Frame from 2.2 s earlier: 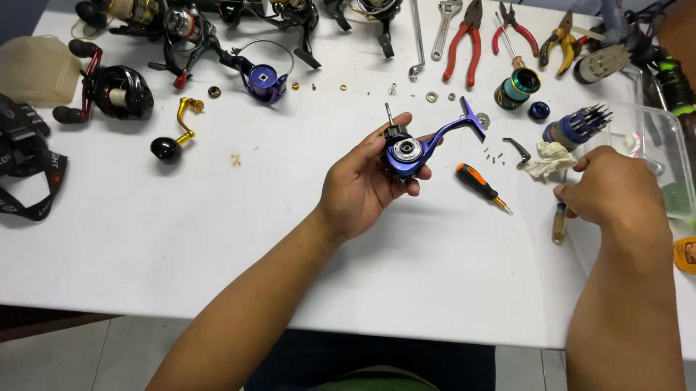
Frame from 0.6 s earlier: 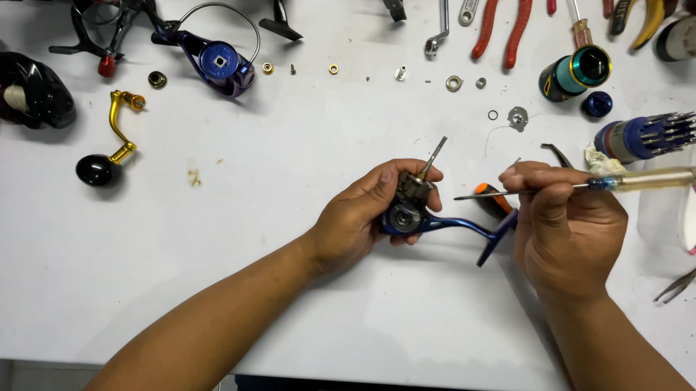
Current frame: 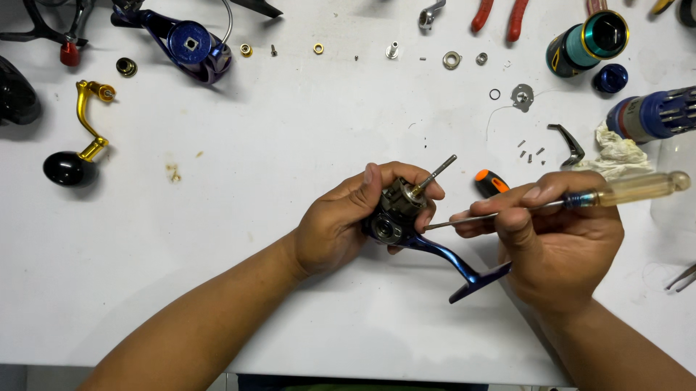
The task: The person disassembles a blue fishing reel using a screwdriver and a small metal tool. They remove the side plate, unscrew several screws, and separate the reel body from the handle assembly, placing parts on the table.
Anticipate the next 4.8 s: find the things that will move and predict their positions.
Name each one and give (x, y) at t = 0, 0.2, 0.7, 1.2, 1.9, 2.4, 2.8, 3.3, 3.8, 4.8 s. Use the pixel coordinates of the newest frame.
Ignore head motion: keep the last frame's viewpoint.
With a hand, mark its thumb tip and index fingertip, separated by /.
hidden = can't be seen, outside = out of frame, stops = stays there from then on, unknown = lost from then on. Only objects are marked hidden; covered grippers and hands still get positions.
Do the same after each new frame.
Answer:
blue fishing reel body: (400, 223) (397, 224) (399, 225) (403, 224) (411, 210) (405, 205) (405, 204) (408, 204) (399, 197) (387, 178)
flat screwdriver with clear yellowish handle: (574, 201) (565, 223) (563, 233) (552, 207) (583, 212) (496, 323) (483, 331) (485, 330) (483, 341) (435, 318)
left hand: (375, 164)/(438, 193) (384, 171)/(438, 198) (384, 173)/(441, 200) (390, 176)/(440, 193) (405, 181)/(429, 175) (395, 171)/(426, 187) (394, 170)/(425, 188) (394, 173)/(415, 153) (410, 230)/(402, 178) (383, 205)/(394, 164)
right hand: (508, 209)/(538, 199) (495, 233)/(527, 219) (487, 241)/(524, 223) (489, 219)/(514, 209) (608, 225)/(629, 211) (425, 284)/(465, 283) (415, 278)/(462, 292) (421, 278)/(457, 288) (432, 272)/(440, 260) (421, 277)/(441, 292)

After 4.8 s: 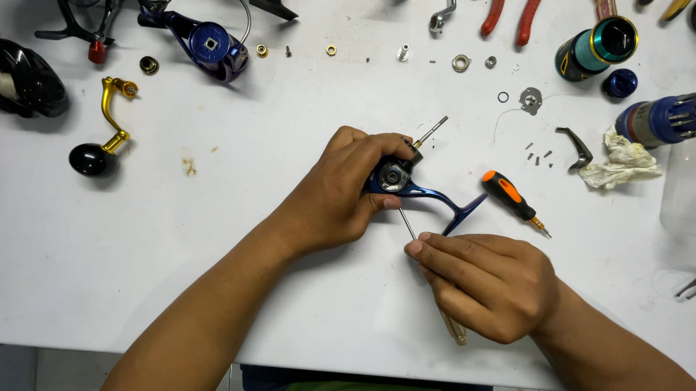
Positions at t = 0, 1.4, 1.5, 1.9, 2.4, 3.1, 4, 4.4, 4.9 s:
blue fishing reel body: (399, 175) (413, 188) (412, 189) (416, 193) (415, 187) (415, 190) (412, 188) (413, 191) (415, 194)
flat screwdriver with clear yellowish handle: (444, 310) (569, 215) (569, 217) (561, 241) (553, 229) (550, 229) (551, 197) (556, 209) (558, 224)
left hand: (394, 201)/(406, 161) (393, 201)/(406, 168) (395, 205)/(405, 166) (397, 205)/(417, 159) (400, 205)/(416, 150) (399, 208)/(422, 158) (406, 204)/(416, 156) (406, 208)/(417, 158) (407, 213)/(421, 161)
right hand: (431, 269)/(450, 285) (503, 201)/(539, 205) (501, 201)/(539, 208) (485, 227)/(518, 229) (483, 229)/(522, 220) (480, 230)/(515, 224) (495, 182)/(527, 194) (496, 197)/(532, 199) (486, 220)/(522, 218)

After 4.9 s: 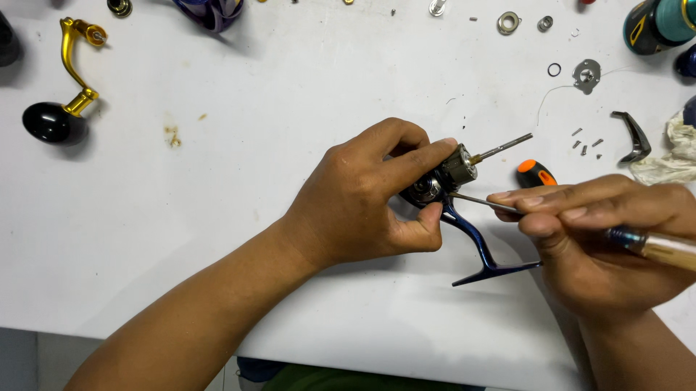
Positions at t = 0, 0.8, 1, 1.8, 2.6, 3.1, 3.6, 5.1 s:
blue fishing reel body: (440, 185) (444, 186) (443, 190) (447, 193) (456, 200) (459, 202) (459, 202) (481, 229)
flat screwdriver with clear yellowish handle: (618, 235) (616, 239) (615, 228) (623, 258) (654, 234) (651, 237) (650, 209) (619, 265)
left hand: (428, 206)/(452, 146) (437, 207)/(454, 148) (433, 210)/(454, 159) (431, 213)/(450, 160) (439, 226)/(459, 167) (443, 227)/(463, 169) (438, 222)/(458, 168) (470, 264)/(460, 158)
right hand: (524, 221)/(569, 223) (523, 226)/(576, 227) (521, 228)/(576, 221) (513, 256)/(569, 249) (606, 229)/(677, 227) (590, 239)/(665, 228) (576, 207)/(623, 195) (484, 284)/(584, 268)

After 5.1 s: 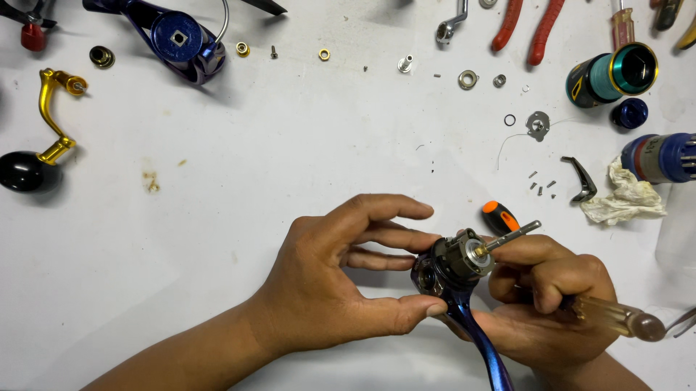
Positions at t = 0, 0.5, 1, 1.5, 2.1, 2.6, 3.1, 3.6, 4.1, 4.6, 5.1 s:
blue fishing reel body: (451, 274) (452, 268) (435, 257) (428, 263) (423, 260) (422, 254) (425, 215) (420, 210) (417, 204) (436, 189) (437, 196)
flat screwdriver with clear yellowish handle: (576, 304) (574, 310) (550, 283) outside outside (571, 380) (595, 343) (572, 336) (537, 342) (572, 328) (551, 339)
left hand: (440, 315)/(428, 214) (443, 314)/(449, 233) (424, 275)/(441, 218) (390, 249)/(436, 242) (393, 244)/(431, 237) (386, 239)/(434, 231) (387, 219)/(439, 192) (397, 215)/(434, 193) (414, 213)/(436, 187) (429, 196)/(456, 174) (425, 198)/(457, 185)
right hand: (459, 323)/(546, 308) (460, 310)/(550, 318) (443, 309)/(529, 288) outside (528, 371)/(556, 347) (511, 359)/(543, 337) (556, 327)/outside (539, 312)/outside (503, 325)/outside (535, 301)/(674, 371) (522, 325)/outside

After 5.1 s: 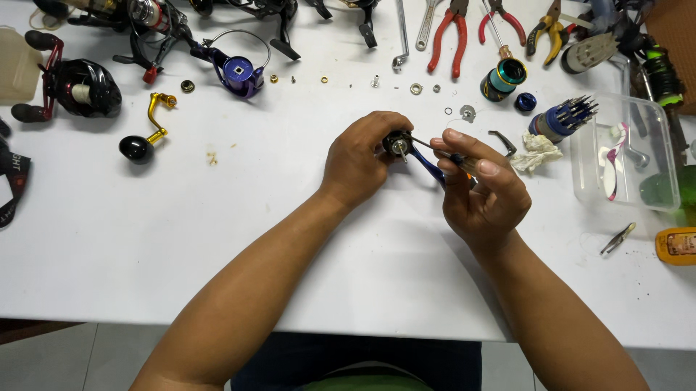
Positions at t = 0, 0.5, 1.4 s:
flat screwdriver with clear yellowish handle: (456, 159) (444, 172) (409, 170)
right hand: (447, 168)/(481, 165) (424, 179)/(439, 177) (417, 170)/(407, 177)

